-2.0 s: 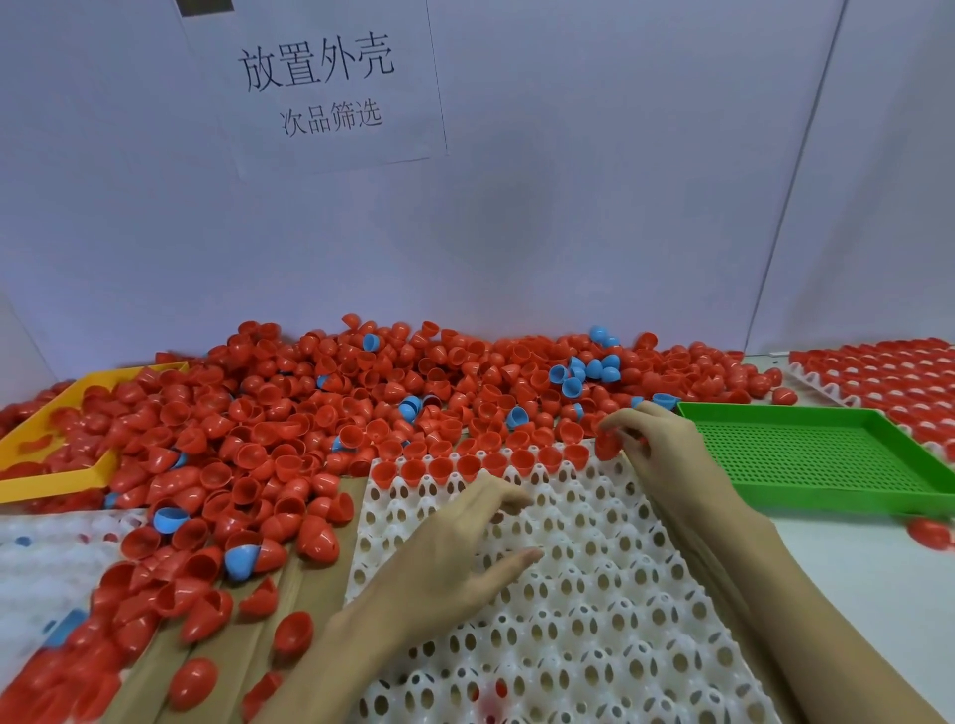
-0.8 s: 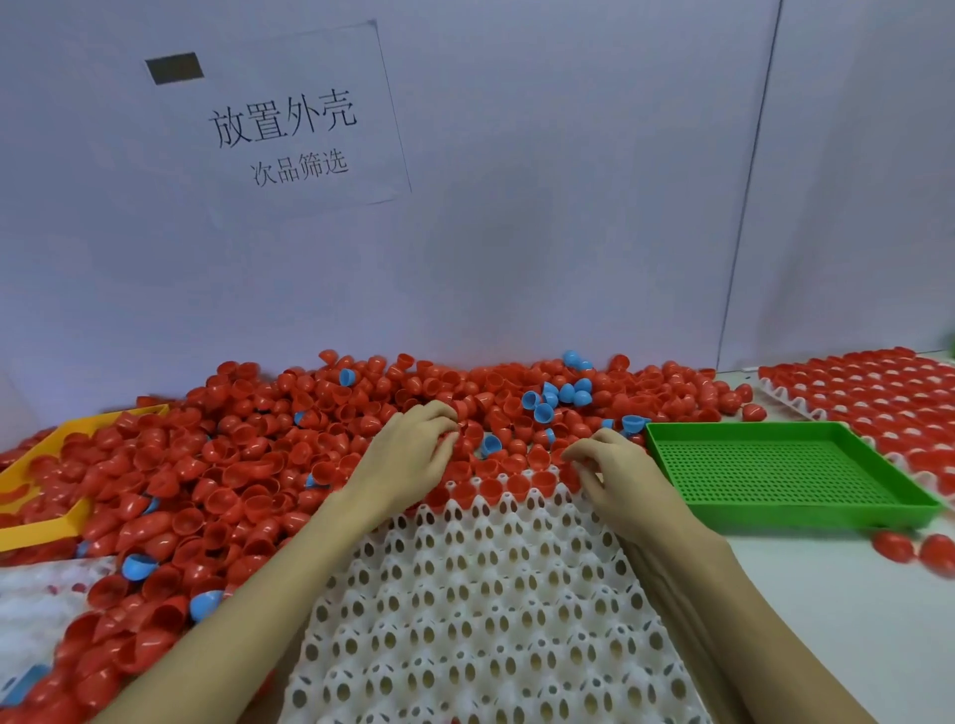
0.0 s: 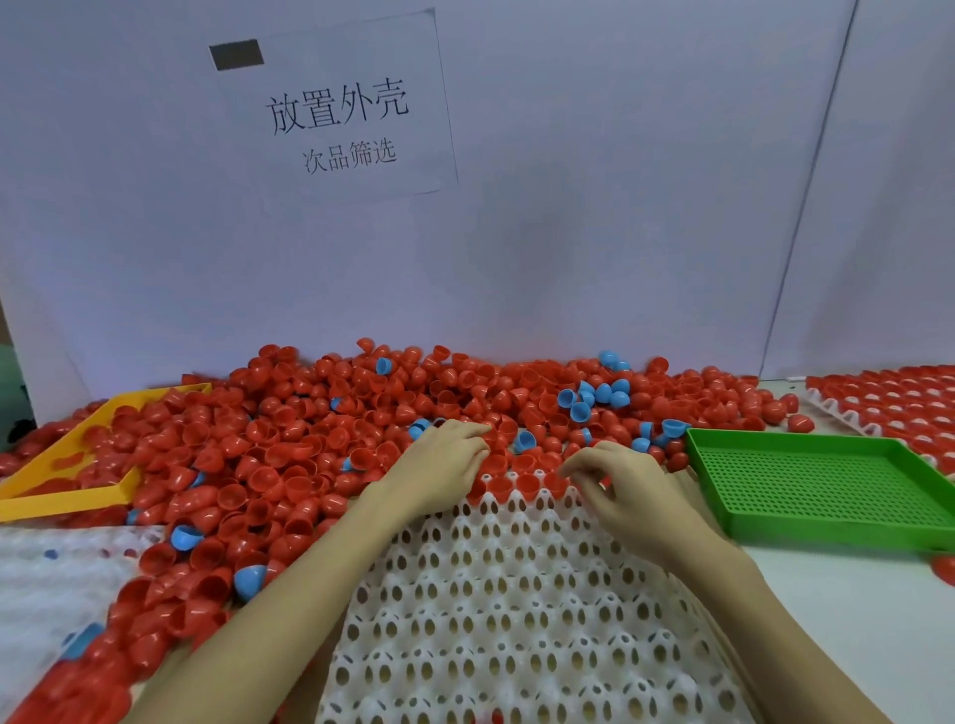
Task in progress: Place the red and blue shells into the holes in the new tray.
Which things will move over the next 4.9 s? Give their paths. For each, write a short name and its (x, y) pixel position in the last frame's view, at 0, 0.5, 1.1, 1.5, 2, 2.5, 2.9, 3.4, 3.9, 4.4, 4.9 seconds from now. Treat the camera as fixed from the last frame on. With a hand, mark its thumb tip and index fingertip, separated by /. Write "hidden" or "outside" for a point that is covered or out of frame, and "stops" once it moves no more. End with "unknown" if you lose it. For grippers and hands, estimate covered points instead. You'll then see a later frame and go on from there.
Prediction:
red hinged shell pair: hidden (488, 438) (513, 507) (502, 510) (498, 513) (493, 517) (488, 513) (384, 521) (390, 524) (391, 524) hidden
red hinged shell pair: hidden hidden hidden hidden hidden hidden hidden hidden hidden (348, 482) (466, 503)
left hand: (485, 450)/(486, 445) (489, 433)/(493, 439) (516, 540)/(492, 537) (503, 533)/(484, 475) (484, 507)/(499, 503) (490, 515)/(496, 517) (492, 517)/(482, 502) (385, 516)/(389, 508) (379, 496)/(387, 483) (366, 480)/(359, 447) (473, 523)/(450, 484)
right hand: (576, 469)/(557, 467) (576, 457)/(556, 441) (515, 525)/(496, 491) (511, 523)/(496, 487) (509, 505)/(498, 483) (510, 494)/(496, 490) (503, 504)/(492, 512) (519, 511)/(503, 514) (525, 514)/(507, 515) (524, 514)/(508, 516) (498, 522)/(483, 485)

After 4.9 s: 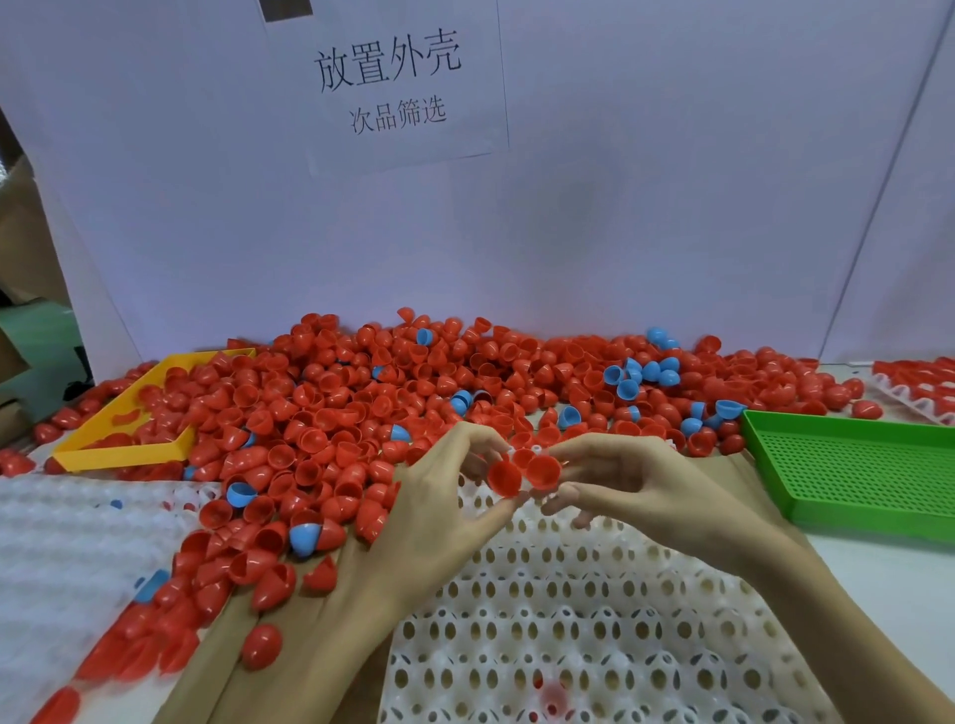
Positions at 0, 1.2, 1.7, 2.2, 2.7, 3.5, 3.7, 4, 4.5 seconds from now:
red hinged shell pair: (524, 475) (529, 482) (538, 484) (524, 483) (469, 473) (456, 495) (462, 497) hidden hidden
left hand: (531, 495)/(508, 454) (512, 460)/(545, 493) (553, 502)/(532, 479) (526, 468)/(498, 462) (465, 469)/(471, 454) (466, 485)/(464, 489) (480, 494)/(476, 500) (484, 501)/(476, 502) (335, 432)/(344, 427)
right hand: (559, 495)/(540, 458) (540, 500)/(543, 478) (546, 481)/(543, 508) (528, 509)/(516, 491) (538, 508)/(518, 487) (552, 500)/(530, 505) stops

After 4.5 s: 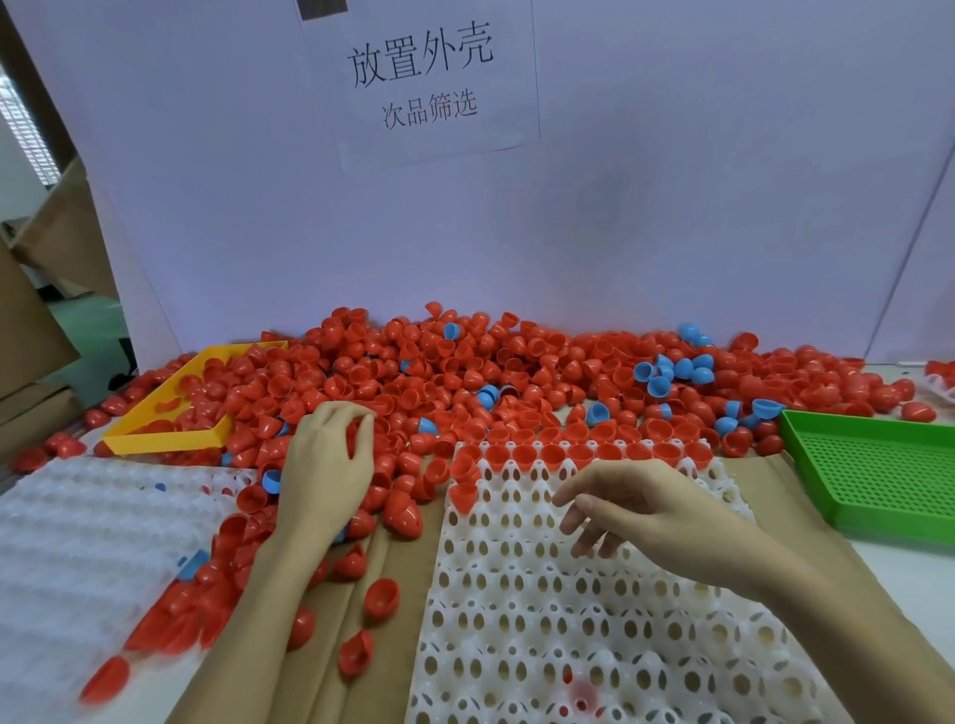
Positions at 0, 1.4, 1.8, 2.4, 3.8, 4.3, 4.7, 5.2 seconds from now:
red hinged shell pair: hidden (354, 434) (359, 444) (543, 461) (421, 408) hidden hidden hidden
red hinged shell pair: hidden hidden hidden hidden hidden hidden (544, 438) (552, 468)
left hand: (365, 423)/(374, 418) (354, 442)/(350, 424) (381, 445)/(370, 414) (520, 454)/(536, 450) (431, 409)/(426, 388) (437, 416)/(443, 405) (535, 457)/(532, 445) (545, 486)/(543, 446)
right hand: (582, 497)/(561, 503) (579, 507)/(558, 517) (577, 506)/(557, 518) (550, 502)/(548, 432) (574, 483)/(552, 475) (574, 488)/(552, 494) (575, 475)/(571, 435) (567, 488)/(563, 456)

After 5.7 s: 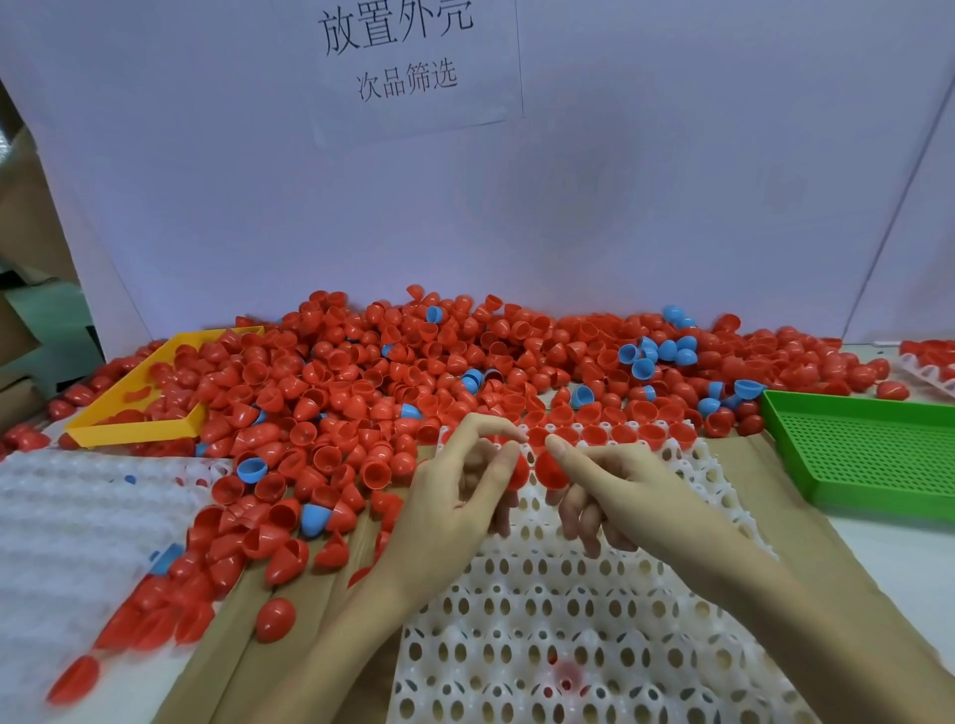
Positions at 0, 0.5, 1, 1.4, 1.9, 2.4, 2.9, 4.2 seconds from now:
red hinged shell pair: (534, 470) (516, 460) (500, 462) (506, 484) (514, 472) stops
left hand: (510, 443)/(525, 437) (507, 462)/(509, 454) (504, 458)/(504, 438) (514, 488)/(517, 482) (458, 394)/(464, 387) (438, 374)/(435, 378) (529, 454)/(501, 439) (466, 378)/(467, 381)
right hand: (549, 432)/(537, 494) (541, 447)/(524, 481) (562, 452)/(540, 474) (564, 451)/(545, 473) (568, 461)/(550, 478) (574, 465)/(552, 481) (576, 450)/(560, 446) (564, 472)/(543, 475)

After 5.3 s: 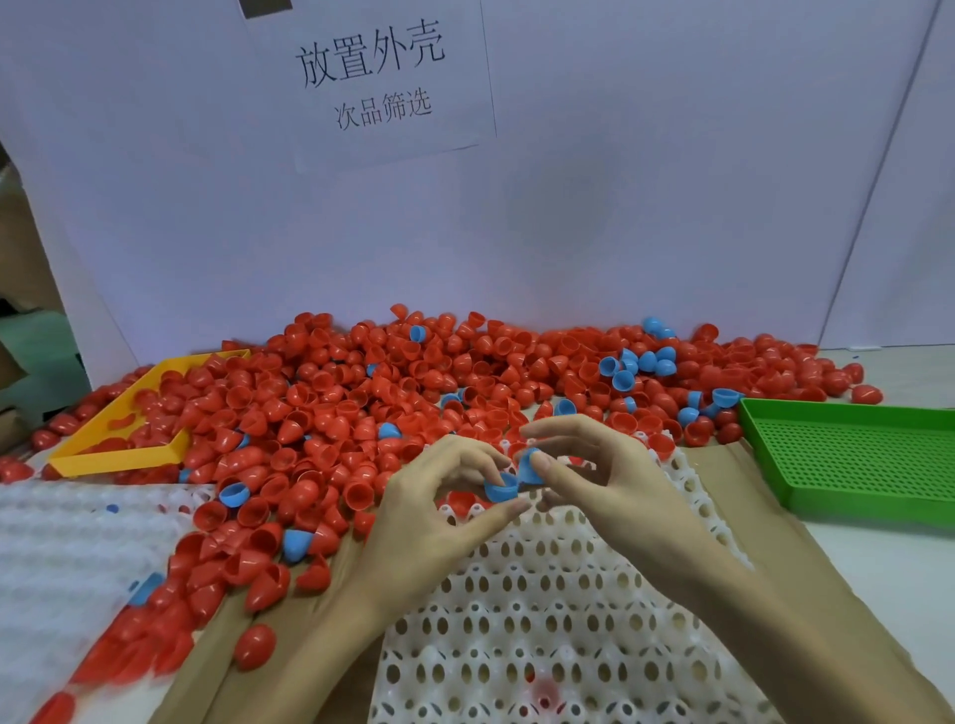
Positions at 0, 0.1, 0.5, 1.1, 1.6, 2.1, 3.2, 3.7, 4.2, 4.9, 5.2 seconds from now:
left hand: (521, 495)/(503, 477) (516, 491)/(504, 483) (499, 478)/(485, 453) (496, 474)/(500, 451) (513, 475)/(516, 454) (531, 502)/(537, 491) (429, 406)/(451, 392) (441, 424)/(447, 421) (427, 414)/(436, 412) (464, 400)/(478, 394) (478, 410)/(488, 399)
right hand: (536, 456)/(525, 435) (541, 448)/(527, 424) (526, 470)/(510, 444) (502, 497)/(505, 426) (573, 457)/(574, 426) (565, 459)/(565, 433) (556, 476)/(546, 459) stops

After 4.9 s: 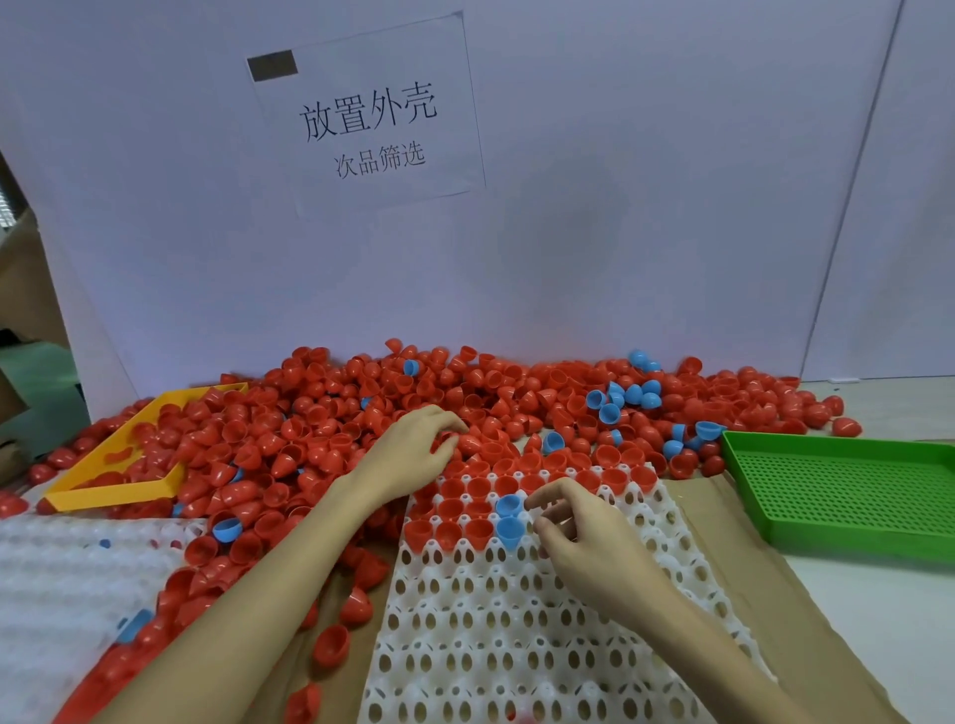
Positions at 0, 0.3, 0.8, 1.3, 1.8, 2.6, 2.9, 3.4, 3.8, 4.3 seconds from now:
red hinged shell pair: hidden (473, 435) (460, 420) (501, 513) (501, 518) (388, 430) hidden hidden hidden hidden
red hinged shell pair: hidden hidden hidden hidden hidden hidden (416, 409) (421, 409) (492, 498) (483, 512)
left hand: (454, 434)/(467, 427) (468, 443)/(478, 431) (472, 424)/(477, 403) (518, 527)/(518, 483) (521, 536)/(512, 490) (396, 433)/(387, 411) (419, 422)/(421, 398) (438, 412)/(430, 399) (490, 507)/(475, 459) (484, 525)/(472, 473)
right hand: (538, 513)/(527, 500) (538, 513)/(528, 499) (540, 510)/(529, 497) (519, 501)/(505, 493) (505, 500)/(497, 503) (525, 496)/(512, 501) (523, 503)/(509, 507) (526, 506)/(511, 509) (515, 482)/(498, 476) (491, 533)/(483, 486)

